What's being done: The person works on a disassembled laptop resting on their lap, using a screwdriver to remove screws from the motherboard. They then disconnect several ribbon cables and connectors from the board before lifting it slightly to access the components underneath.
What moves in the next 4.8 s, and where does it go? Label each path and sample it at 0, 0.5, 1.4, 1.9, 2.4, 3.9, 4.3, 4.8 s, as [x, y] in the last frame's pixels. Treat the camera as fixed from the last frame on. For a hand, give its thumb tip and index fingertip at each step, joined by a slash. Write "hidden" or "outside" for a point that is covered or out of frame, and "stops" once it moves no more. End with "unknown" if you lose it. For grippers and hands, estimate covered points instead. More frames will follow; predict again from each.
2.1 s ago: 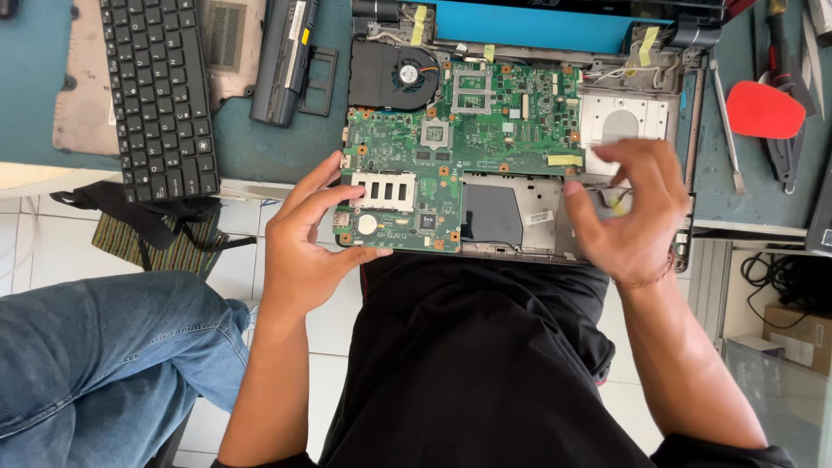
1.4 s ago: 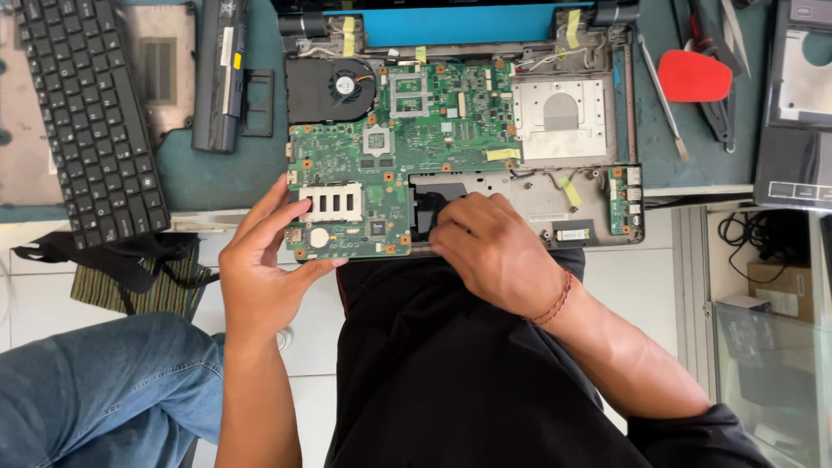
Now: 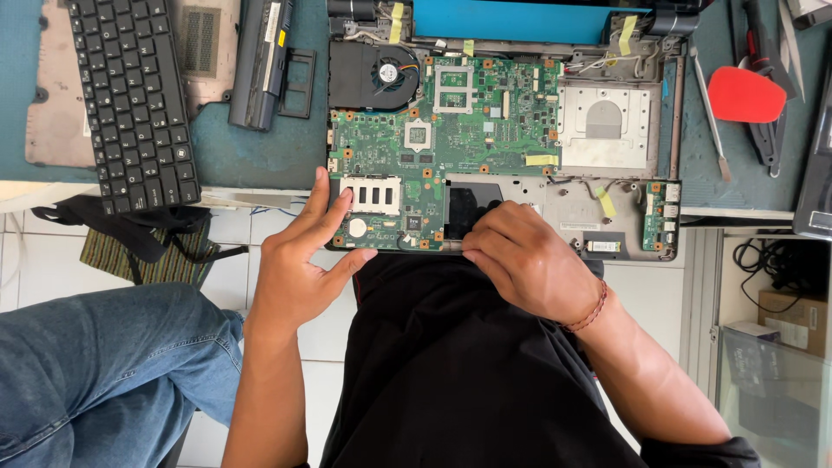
long thin black wire: [454, 247] [454, 246] [459, 246] [459, 246] [460, 244] [464, 247] [463, 247] [500, 227]
left hand: [372, 252]/[347, 191] [371, 247]/[356, 200] [405, 239]/[401, 241] [404, 244]/[404, 242] [400, 245]/[400, 241] [408, 248]/[408, 243] [414, 255]/[402, 230] [422, 252]/[398, 208]
right hand: [467, 252]/[467, 249] [473, 243]/[467, 242] [476, 242]/[475, 244] [474, 242]/[475, 244] [473, 239]/[472, 235] [438, 237]/[444, 234] [435, 240]/[445, 232] [563, 222]/[568, 197]

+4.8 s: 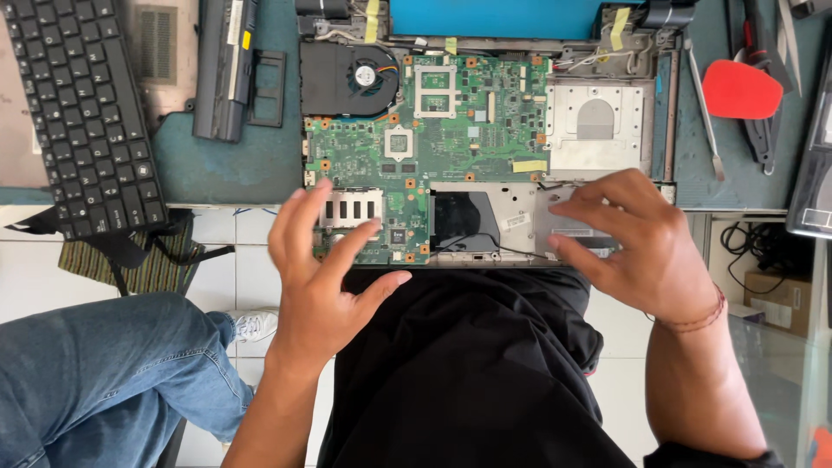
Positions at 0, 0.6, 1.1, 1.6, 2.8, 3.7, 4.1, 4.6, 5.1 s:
long thin black wire: [487, 242] [510, 256] [511, 262] [510, 264] [466, 267] [455, 260] [440, 266] [428, 265] [428, 263]
left hand: [407, 273]/[379, 226] [483, 266]/[481, 237] [485, 260]/[479, 264] [485, 252]/[476, 256] [447, 284]/[425, 274] [437, 265]/[419, 268] [421, 263]/[414, 266] [390, 268]/[374, 269] [395, 267]/[389, 262]
right hand: [552, 235]/[557, 209] [548, 264]/[538, 262] [548, 258]/[549, 255] [542, 260]/[542, 262] [492, 274]/[488, 254] [492, 264]/[472, 258] [449, 283]/[452, 261] [436, 259]/[454, 266] [440, 257]/[430, 255]

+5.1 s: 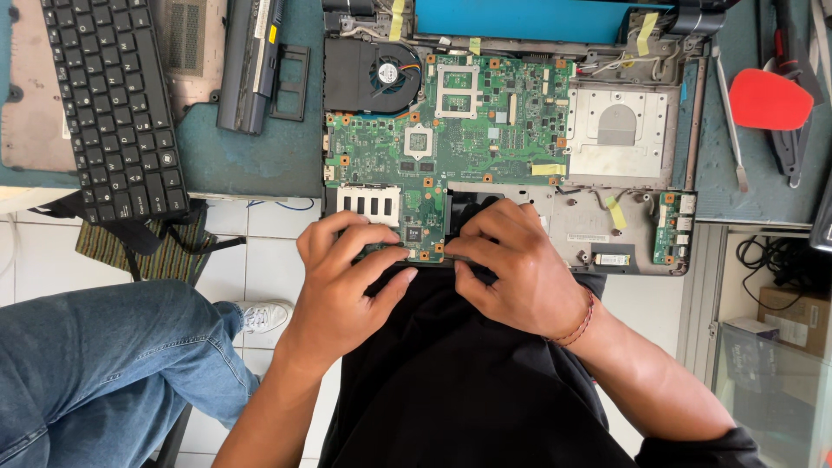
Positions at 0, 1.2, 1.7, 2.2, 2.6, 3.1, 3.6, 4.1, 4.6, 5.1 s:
long thin black wire: [445, 261] [432, 260] [427, 264] [427, 264] [432, 263] [430, 263] [482, 259] stops
left hand: [412, 264]/[406, 258] [411, 254]/[408, 255] [416, 261]/[394, 269] [409, 261]/[402, 256] [404, 258]/[401, 257] [406, 260]/[401, 262] [399, 252]/[352, 235] [360, 167]/[326, 134] [469, 207]/[444, 107] [474, 187]/[442, 110]
right hand: [457, 255]/[448, 253] [440, 256]/[447, 255] [415, 249]/[410, 250] [402, 245]/[413, 244] [402, 247]/[413, 244] [396, 240]/[408, 239] [567, 161]/[576, 134] [573, 138]/[568, 156] [556, 147]/[567, 149] [562, 146]/[569, 148]

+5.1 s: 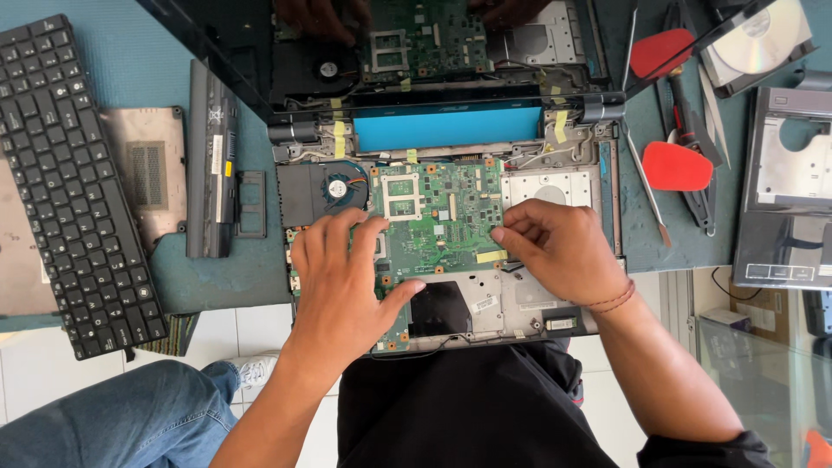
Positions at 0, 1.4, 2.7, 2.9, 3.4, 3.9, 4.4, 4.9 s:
green laptop motherboard: [395, 247] [399, 243] [430, 243] [428, 245] [436, 254] [436, 250] [428, 249] [427, 245]
short black cable with white connector: [514, 269] [525, 262] [516, 267] [516, 264] [522, 270] [529, 264] stops
left hand: [423, 284]/[383, 226] [500, 268]/[506, 243] [525, 269]/[534, 240] [523, 267]/[532, 240] [525, 272]/[547, 250] [510, 273]/[543, 259] [494, 270]/[492, 250] [500, 259]/[485, 256]
right hand: [498, 234]/[504, 234] [521, 261]/[526, 256] [524, 269]/[525, 273] [528, 266]/[527, 270] [530, 272]/[528, 272] [525, 271]/[532, 245] [516, 271]/[522, 252] [518, 271]/[523, 252]

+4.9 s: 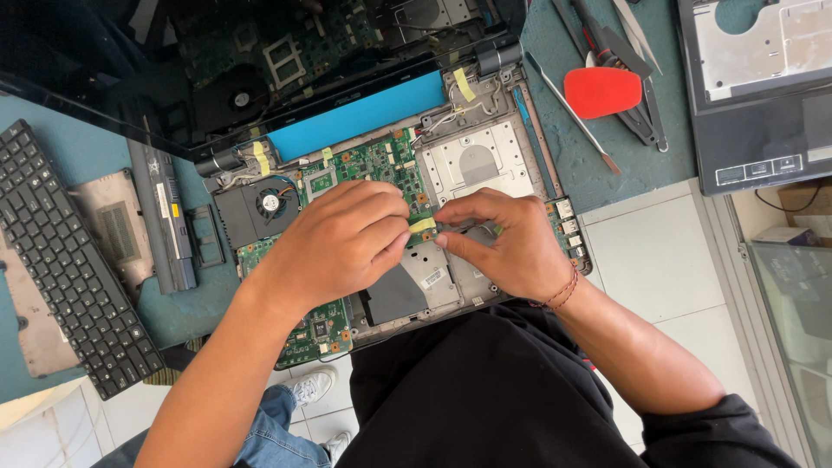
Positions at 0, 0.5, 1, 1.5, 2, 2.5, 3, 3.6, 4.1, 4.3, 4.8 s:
left hand: [410, 231]/[400, 231] [411, 236]/[408, 223] [430, 258]/[418, 236] [412, 238]/[420, 232] [416, 239]/[414, 244] [419, 243]/[416, 248] [412, 239]/[412, 249] [404, 242]/[411, 253] [404, 244]/[410, 255] [402, 245]/[407, 254] [423, 242]/[392, 134]
right hand: [439, 238]/[437, 218] [446, 241]/[434, 213] [458, 234]/[431, 209] [452, 234]/[433, 194] [454, 238]/[427, 190] [460, 241]/[428, 182] [478, 237]/[436, 199] [441, 233]/[417, 212] [445, 230]/[419, 215] [444, 231]/[419, 217] [442, 207]/[427, 188]

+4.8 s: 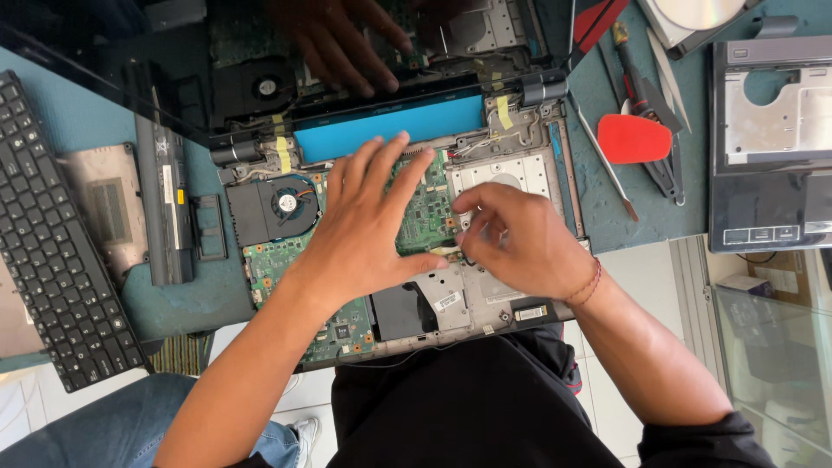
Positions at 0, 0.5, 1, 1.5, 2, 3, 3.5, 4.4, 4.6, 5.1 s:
short black cable with white connector: [468, 257] [472, 257] [469, 244] [471, 252] [478, 252] [466, 257] [472, 248] [453, 249] [453, 251] hidden
left hand: [444, 266]/[431, 154] [441, 274]/[431, 171] [438, 273]/[429, 183] [446, 278]/[444, 249] [440, 264]/[445, 252] [436, 262]/[436, 262] [433, 254]/[429, 256] [436, 263]/[442, 263] [436, 265]/[442, 262] [440, 261]/[421, 277]
right hand: [470, 234]/[457, 212] [456, 225]/[454, 188] [460, 252]/[447, 237] [475, 236]/[466, 233] [478, 235]/[473, 231] [458, 257]/[449, 249] [457, 248]/[443, 234] [456, 250]/[447, 242] [454, 251]/[453, 246] [455, 252]/[449, 248]

